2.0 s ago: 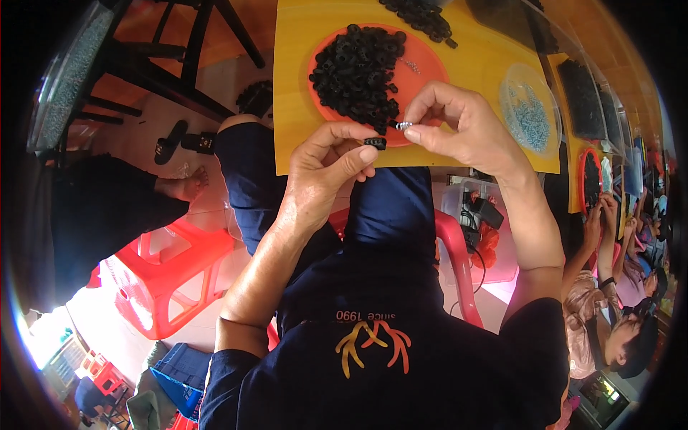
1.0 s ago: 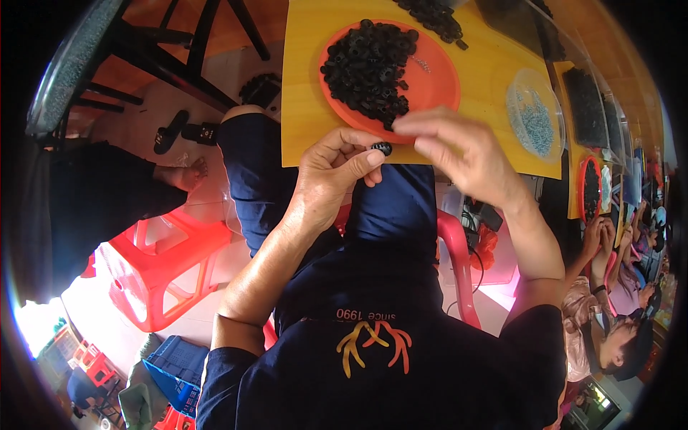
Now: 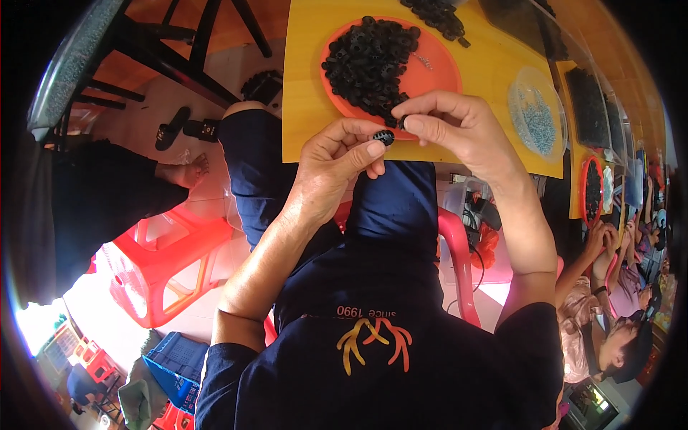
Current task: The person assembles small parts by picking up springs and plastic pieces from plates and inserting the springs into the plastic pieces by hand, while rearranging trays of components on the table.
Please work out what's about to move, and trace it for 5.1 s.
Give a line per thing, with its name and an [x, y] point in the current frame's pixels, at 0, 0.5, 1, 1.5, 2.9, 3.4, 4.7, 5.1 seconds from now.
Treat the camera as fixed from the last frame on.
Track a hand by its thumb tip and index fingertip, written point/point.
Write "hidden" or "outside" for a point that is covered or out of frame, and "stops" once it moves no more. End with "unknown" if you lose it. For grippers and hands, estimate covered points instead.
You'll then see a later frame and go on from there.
black plastic housing: [383, 138] [385, 145] [392, 166] [394, 172] hidden hidden hidden hidden
small metal spring: [382, 137] [385, 145] [392, 165] [393, 171] hidden hidden hidden hidden
black plastic insert: [402, 121] [394, 143] [401, 166] [403, 173] hidden hidden hidden hidden
left hand: [377, 144]/[383, 131] [381, 152]/[383, 139] [393, 171]/[392, 160] [391, 174]/[395, 151] [342, 143]/[346, 118] [351, 140]/[354, 118] [365, 140]/[364, 122] [360, 140]/[361, 124]
right hand: [411, 121]/[401, 113] [404, 136]/[394, 130] [408, 176]/[418, 169] [404, 174]/[378, 169] [415, 36]/[414, 30] [398, 88]/[398, 71] [432, 68]/[430, 58] [426, 78]/[426, 70]

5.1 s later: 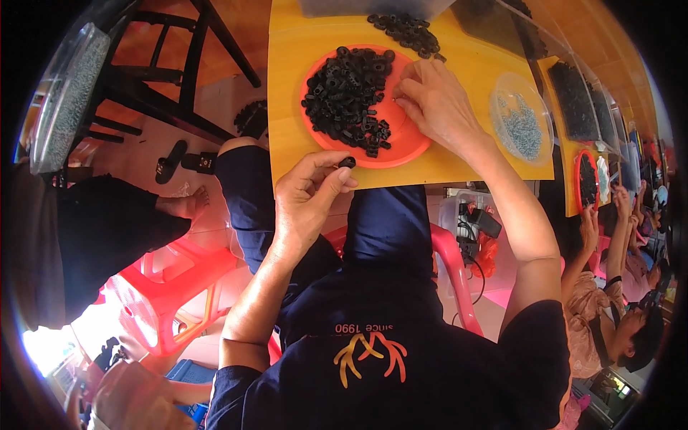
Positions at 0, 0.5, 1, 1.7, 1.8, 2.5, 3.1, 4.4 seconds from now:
black plastic housing: [347, 163] [348, 163] [357, 158] [369, 170] [367, 170] [353, 172] [359, 165] [363, 190]
small metal spring: hidden hidden [396, 124] [374, 149] [373, 150] [355, 172] [361, 165] [364, 190]
black plastic insert: hidden hidden hidden hidden hidden [391, 119] [381, 151] [370, 189]
left hand: [344, 172]/[344, 155] [347, 172]/[347, 155] [353, 163]/[353, 150] [365, 176]/[367, 163] [365, 177]/[367, 163] [349, 180]/[350, 168] [355, 173]/[355, 159] [361, 193]/[366, 184]
right hand: [404, 100]/[403, 93] [402, 115]/[399, 105] [402, 121]/[394, 117] [382, 174]/[379, 163] [383, 176]/[378, 165] [399, 123]/[394, 108] [387, 153]/[375, 140] [375, 183]/[381, 173]

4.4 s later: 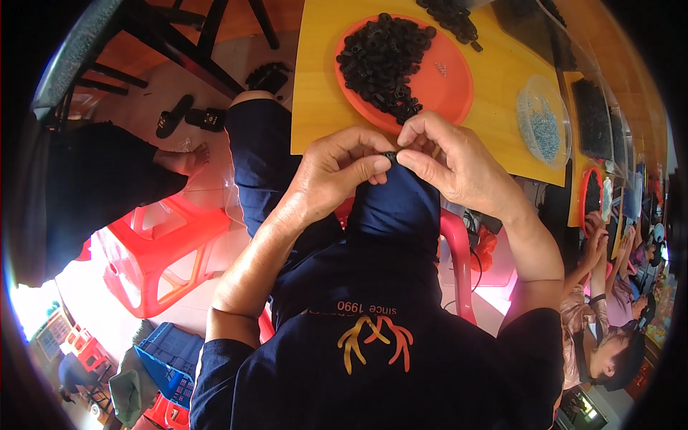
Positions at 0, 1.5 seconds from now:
black plastic housing: [388, 157] [399, 144]
black plastic insert: [396, 157] [406, 144]
left hand: [385, 160]/[390, 152] [390, 151]/[407, 124]
right hand: [404, 151]/[410, 143] [427, 136]/[385, 140]

